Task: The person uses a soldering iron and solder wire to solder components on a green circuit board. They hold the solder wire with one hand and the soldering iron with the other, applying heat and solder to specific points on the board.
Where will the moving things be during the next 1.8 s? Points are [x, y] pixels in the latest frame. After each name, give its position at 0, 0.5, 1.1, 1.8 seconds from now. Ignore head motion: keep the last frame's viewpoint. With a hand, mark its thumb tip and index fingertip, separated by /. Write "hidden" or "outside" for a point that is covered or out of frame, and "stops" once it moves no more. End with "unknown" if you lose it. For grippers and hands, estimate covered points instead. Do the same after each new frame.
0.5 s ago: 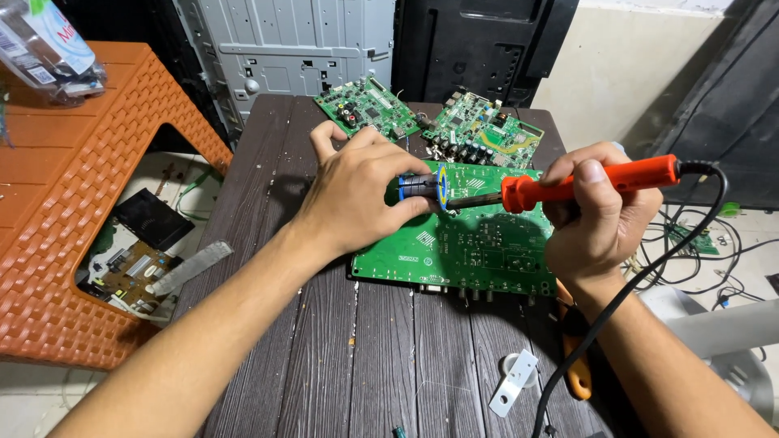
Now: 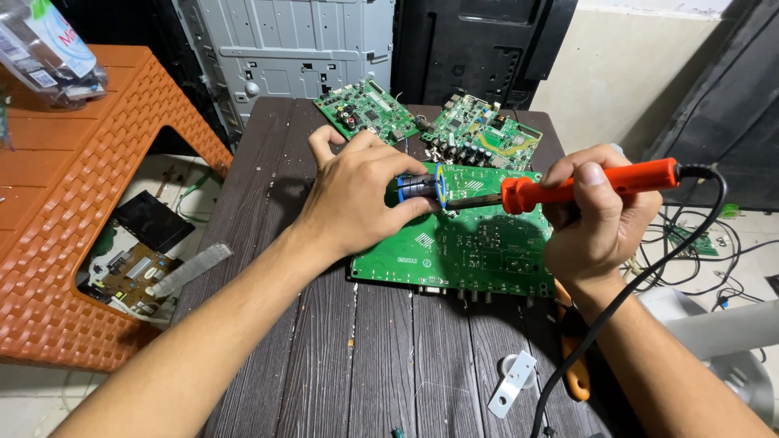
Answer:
blue solder wire spool: [421, 186] [424, 187] [425, 188] [390, 144]
left hand: [435, 207]/[424, 184] [437, 208]/[424, 184] [437, 206]/[425, 184] [400, 159]/[387, 147]
right hand: [586, 169]/[551, 185] [589, 170]/[551, 186] [605, 171]/[568, 178] [596, 180]/[560, 188]

